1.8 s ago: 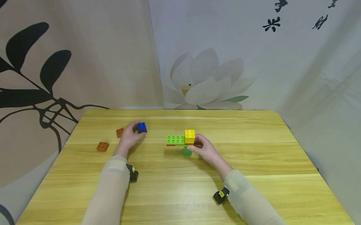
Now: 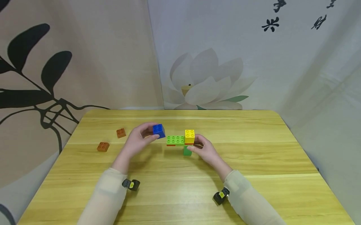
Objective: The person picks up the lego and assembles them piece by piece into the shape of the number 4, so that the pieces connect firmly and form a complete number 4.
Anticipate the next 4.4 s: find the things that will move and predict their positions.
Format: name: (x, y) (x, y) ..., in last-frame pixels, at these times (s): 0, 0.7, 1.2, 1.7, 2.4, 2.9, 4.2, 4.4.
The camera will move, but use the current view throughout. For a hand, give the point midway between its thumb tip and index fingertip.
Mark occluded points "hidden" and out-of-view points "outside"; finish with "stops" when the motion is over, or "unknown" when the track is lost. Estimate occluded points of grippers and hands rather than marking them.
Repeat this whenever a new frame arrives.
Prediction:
blue lego brick: (159, 131) (160, 131) (160, 131) (166, 132) (169, 134) (171, 134) stops
left hand: (156, 130) (156, 131) (157, 130) (163, 132) (166, 133) (168, 133) stops

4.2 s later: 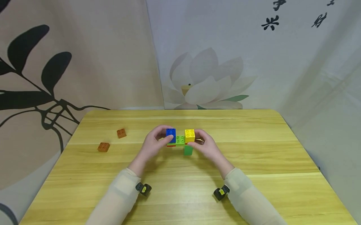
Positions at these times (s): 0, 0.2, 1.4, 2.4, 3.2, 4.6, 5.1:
left hand: (169, 132) (169, 132) (169, 134) (169, 133) (156, 132) (98, 134) (98, 138)

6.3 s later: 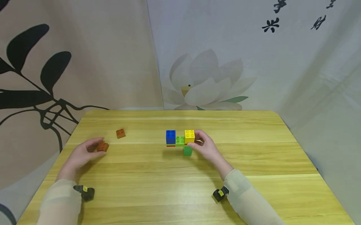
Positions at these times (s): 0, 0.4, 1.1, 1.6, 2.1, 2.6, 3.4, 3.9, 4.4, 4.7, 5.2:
brown lego brick: (103, 147) (104, 148) (105, 148) (107, 145) (124, 139) (147, 134) (178, 129) (189, 129) stops
left hand: (102, 145) (103, 147) (104, 148) (106, 145) (121, 139) (145, 135) (177, 130) (188, 130) stops

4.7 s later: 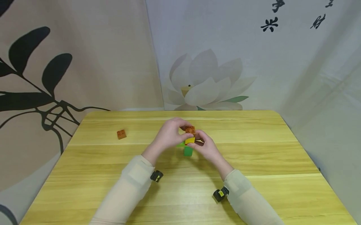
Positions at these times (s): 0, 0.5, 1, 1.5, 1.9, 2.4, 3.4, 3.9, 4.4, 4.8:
left hand: (189, 132) (189, 132) (189, 132) (189, 133) (189, 132) (188, 133) (171, 125) (143, 122) (122, 123) (117, 126)

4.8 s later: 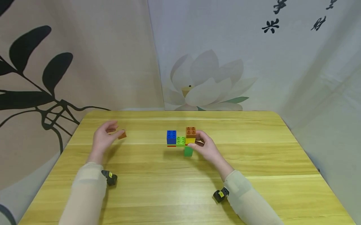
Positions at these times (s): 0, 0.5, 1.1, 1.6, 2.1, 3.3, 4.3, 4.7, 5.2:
brown lego brick: (122, 134) (122, 134) (123, 134) (126, 137) (132, 140) (164, 129) (171, 132) stops
left hand: (117, 126) (119, 131) (120, 135) (124, 137) (130, 139) (162, 129) (170, 131) (170, 133) (171, 136)

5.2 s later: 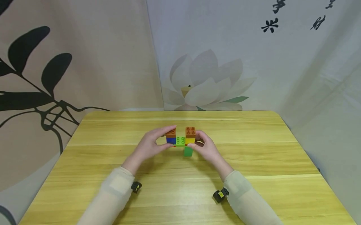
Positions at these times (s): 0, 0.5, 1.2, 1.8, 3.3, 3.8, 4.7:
green, yellow and red lego assembly: (184, 142) (184, 142) (184, 142) (184, 142) (189, 148) stops
right hand: (186, 139) (186, 139) (186, 139) (186, 139) (193, 140) stops

